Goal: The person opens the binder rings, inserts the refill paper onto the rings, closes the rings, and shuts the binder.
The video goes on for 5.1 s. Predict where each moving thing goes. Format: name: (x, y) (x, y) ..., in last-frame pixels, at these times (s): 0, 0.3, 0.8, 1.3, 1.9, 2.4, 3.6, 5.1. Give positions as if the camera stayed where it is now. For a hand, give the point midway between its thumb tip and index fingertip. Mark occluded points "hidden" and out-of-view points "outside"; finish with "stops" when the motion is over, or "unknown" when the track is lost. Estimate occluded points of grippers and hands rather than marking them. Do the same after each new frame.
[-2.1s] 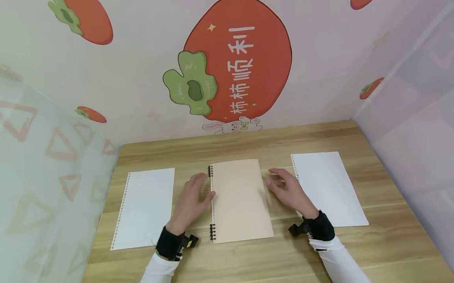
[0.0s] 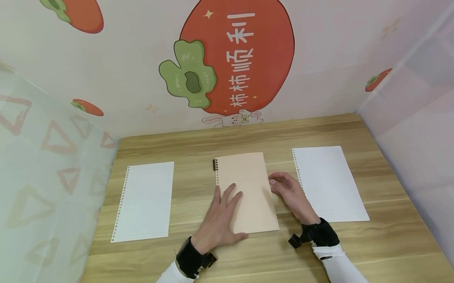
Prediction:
tan ring binder notebook: (246, 193) (247, 193) (253, 192) (261, 191) (254, 194) (236, 195) stops
left hand: (241, 216) (241, 215) (246, 217) (247, 203) (226, 190) (188, 193) (173, 191) (177, 197)
right hand: (268, 179) (268, 180) (270, 184) (279, 179) (246, 184) (248, 200) (264, 203) (266, 204)

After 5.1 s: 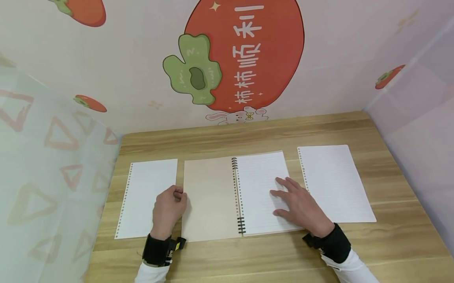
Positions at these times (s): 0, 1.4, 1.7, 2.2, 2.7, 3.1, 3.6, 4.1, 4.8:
left hand: (180, 195) (211, 168) (220, 162) (228, 159) stops
right hand: (270, 204) (249, 174) (242, 167) (235, 160) stops

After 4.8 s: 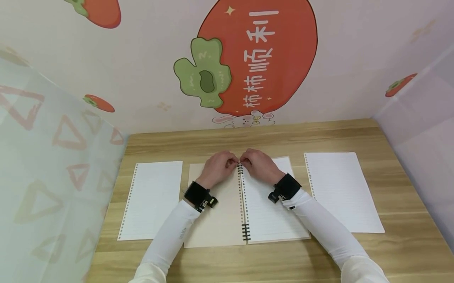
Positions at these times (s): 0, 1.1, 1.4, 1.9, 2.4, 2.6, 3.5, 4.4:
left hand: (234, 164) (233, 171) (235, 173) stops
right hand: (238, 164) (242, 171) (241, 173) stops

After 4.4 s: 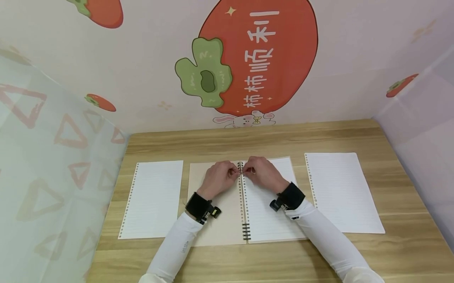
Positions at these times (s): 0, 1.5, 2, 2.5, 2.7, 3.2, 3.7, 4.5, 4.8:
left hand: (234, 175) (233, 174) (232, 175) (231, 179) (230, 183) (231, 198) (237, 218) (241, 227) (242, 227)
right hand: (240, 174) (243, 174) (244, 174) (246, 178) (249, 181) (254, 194) (252, 216) (244, 228) (244, 228)

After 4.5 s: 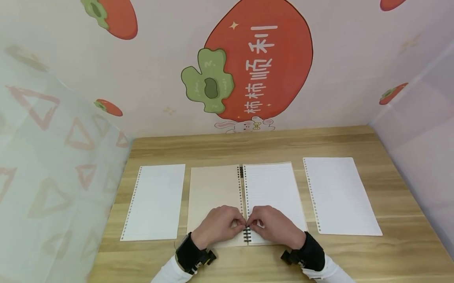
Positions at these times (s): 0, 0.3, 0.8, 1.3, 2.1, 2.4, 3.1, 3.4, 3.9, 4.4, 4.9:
left hand: (242, 228) (242, 228) (242, 228) (242, 228) (242, 228) (242, 229) (242, 237) (243, 244) stops

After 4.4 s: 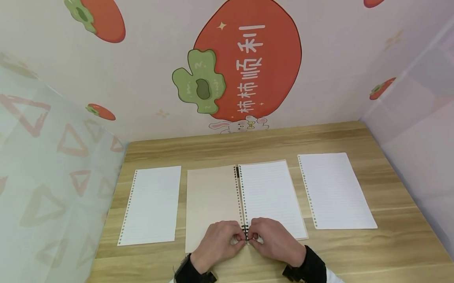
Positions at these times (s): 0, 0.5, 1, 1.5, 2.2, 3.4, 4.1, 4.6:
left hand: (241, 244) (241, 244) (242, 244) (242, 243) (242, 241) (241, 236) (243, 230) (240, 231)
right hand: (246, 244) (247, 244) (247, 243) (247, 242) (247, 241) (246, 238) (244, 232) (246, 232)

